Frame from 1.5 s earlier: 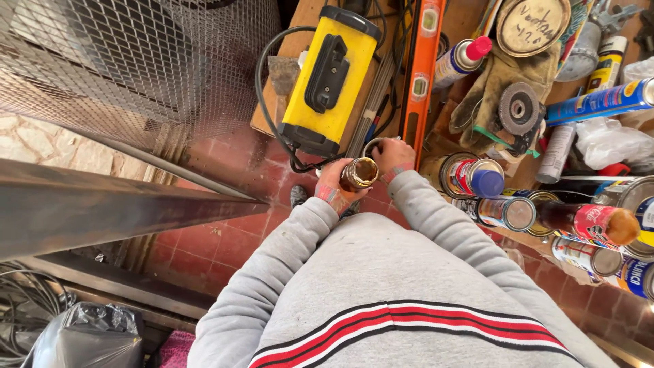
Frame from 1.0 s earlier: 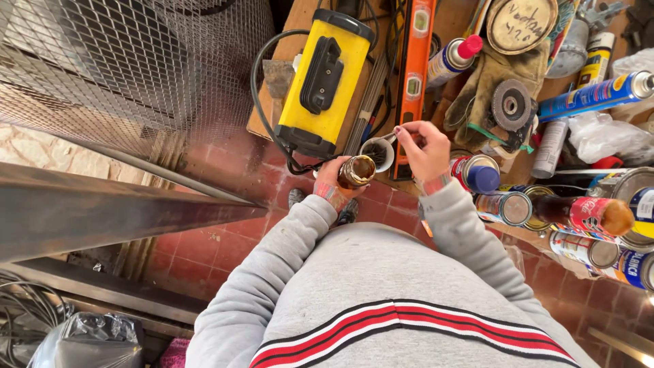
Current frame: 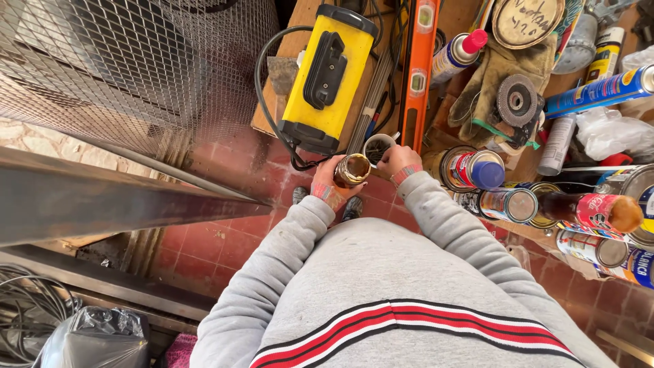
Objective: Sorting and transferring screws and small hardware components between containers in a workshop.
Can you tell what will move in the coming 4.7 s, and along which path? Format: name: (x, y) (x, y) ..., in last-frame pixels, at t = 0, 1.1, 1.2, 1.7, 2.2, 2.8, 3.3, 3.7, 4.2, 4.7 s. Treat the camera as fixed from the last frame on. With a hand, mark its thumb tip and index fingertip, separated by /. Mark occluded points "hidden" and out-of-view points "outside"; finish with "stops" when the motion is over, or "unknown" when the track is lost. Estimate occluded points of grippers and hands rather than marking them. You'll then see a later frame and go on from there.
right hand: (380, 164)/(384, 162) (394, 141)/(395, 139) (389, 149)/(391, 142) (374, 157)/(371, 151) (400, 140)/(398, 131) (380, 148)/(378, 141) (377, 151)/(377, 143) (399, 137)/(402, 125) (374, 164)/(371, 155) (373, 143)/(381, 141)

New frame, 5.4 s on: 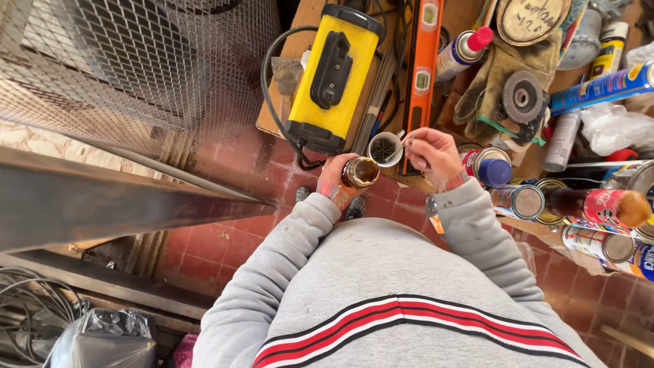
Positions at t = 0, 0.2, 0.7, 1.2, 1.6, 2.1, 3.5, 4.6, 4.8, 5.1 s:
long metal screw: (405, 164) (379, 165) hidden hidden hidden hidden hidden hidden hidden hidden
right hand: (416, 138)/(410, 139) (392, 164)/(385, 157) (383, 156)/(386, 147) (382, 157)/(389, 145) (384, 151)/(391, 135) (377, 163)/(377, 158) (397, 146)/(395, 141) (397, 150)/(389, 133) (381, 157)/(379, 145) (385, 157)/(382, 152)

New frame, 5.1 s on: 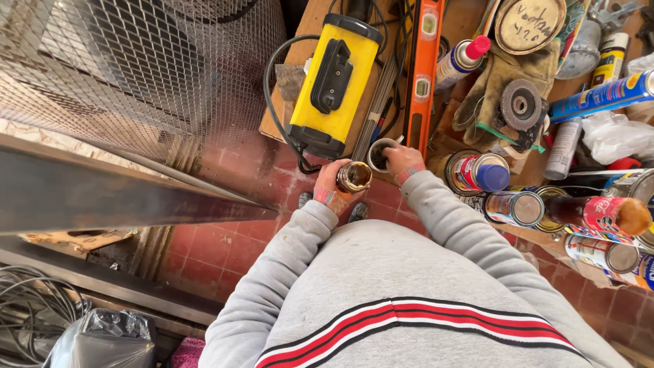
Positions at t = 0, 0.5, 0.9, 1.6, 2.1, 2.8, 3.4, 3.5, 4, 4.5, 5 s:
long metal screw: hidden hidden hidden hidden hidden hidden hidden hidden (390, 153) (372, 171) hidden
right hand: (388, 159)/(386, 155) (404, 145)/(402, 136) (390, 160)/(385, 149) (390, 159)/(390, 156) (409, 163)/(407, 150) (390, 158)/(386, 145) (379, 163)/(375, 156) (381, 163)/(377, 155) (392, 158)/(392, 146) (390, 167)/(386, 159) (403, 138)/(398, 133)

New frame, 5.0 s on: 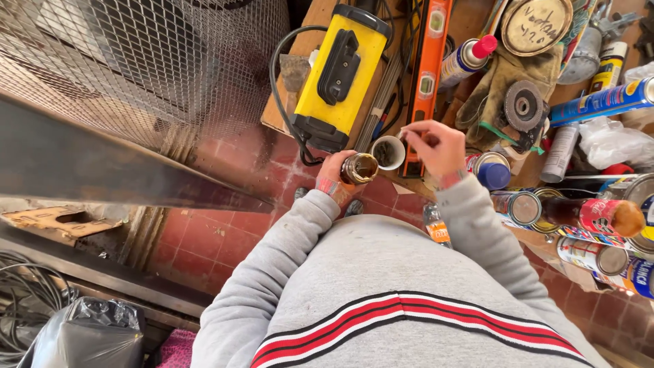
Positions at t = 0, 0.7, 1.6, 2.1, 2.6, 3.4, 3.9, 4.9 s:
small amber glass jar: (360, 170) (355, 174) (366, 170) (361, 167) (335, 170) (358, 173) (362, 177) (365, 171)
right hand: (408, 134)/(404, 128) (384, 148)/(390, 148) (404, 154)/(402, 149) (418, 157)/(417, 154) (377, 159)/(377, 151) (398, 156)/(392, 149) (397, 151)/(401, 146) (405, 154)/(401, 147)

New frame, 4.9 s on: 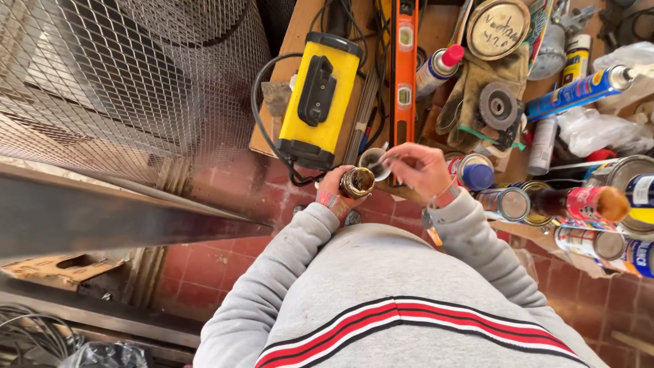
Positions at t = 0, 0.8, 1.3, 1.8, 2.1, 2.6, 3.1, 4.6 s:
small amber glass jar: (357, 183) (336, 196) (334, 196) (338, 188) (342, 185) (335, 184) stops
long metal screw: hidden hidden hidden (368, 146) (356, 177) hidden hidden hidden
left hand: (369, 196)/(354, 168) (353, 202)/(331, 181) (350, 203)/(328, 181) (352, 197)/(333, 173) (354, 195)/(337, 169) (349, 196)/(332, 170) (342, 197)/(326, 171) (348, 195)/(332, 169)
right hand: (391, 163)/(387, 157) (367, 168)/(369, 168) (366, 172)/(373, 165) (375, 157)/(373, 152) (377, 174)/(369, 169) (373, 164)/(373, 159) (371, 167)/(373, 165) (354, 175)/(346, 162)

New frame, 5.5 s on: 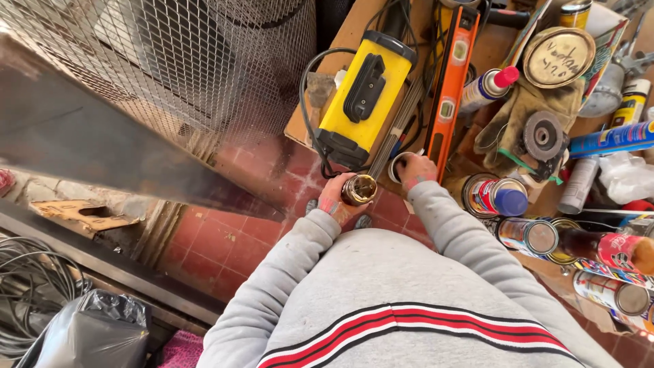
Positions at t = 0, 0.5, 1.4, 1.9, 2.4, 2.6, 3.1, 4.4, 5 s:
small amber glass jar: (359, 190) (377, 186) (363, 186) (371, 189) (377, 189) (379, 191) (383, 194) (334, 204) (332, 202)
long metal screw: hidden hidden hidden (415, 167) (389, 191) (393, 195) (399, 196) hidden hidden
left hand: (369, 204)/(356, 176) (389, 202)/(379, 172) (380, 202)/(368, 173) (380, 204)/(369, 173) (384, 203)/(375, 173) (386, 204)/(378, 174) (392, 208)/(384, 177) (348, 215)/(331, 187) (342, 216)/(332, 187)
right hand: (397, 163)/(403, 163) (399, 186)/(398, 165) (401, 175)/(395, 167) (430, 162)/(425, 160) (402, 191)/(399, 188) (404, 193)/(399, 190) (411, 196)/(403, 187) (388, 178)/(381, 168) (402, 169)/(400, 164)

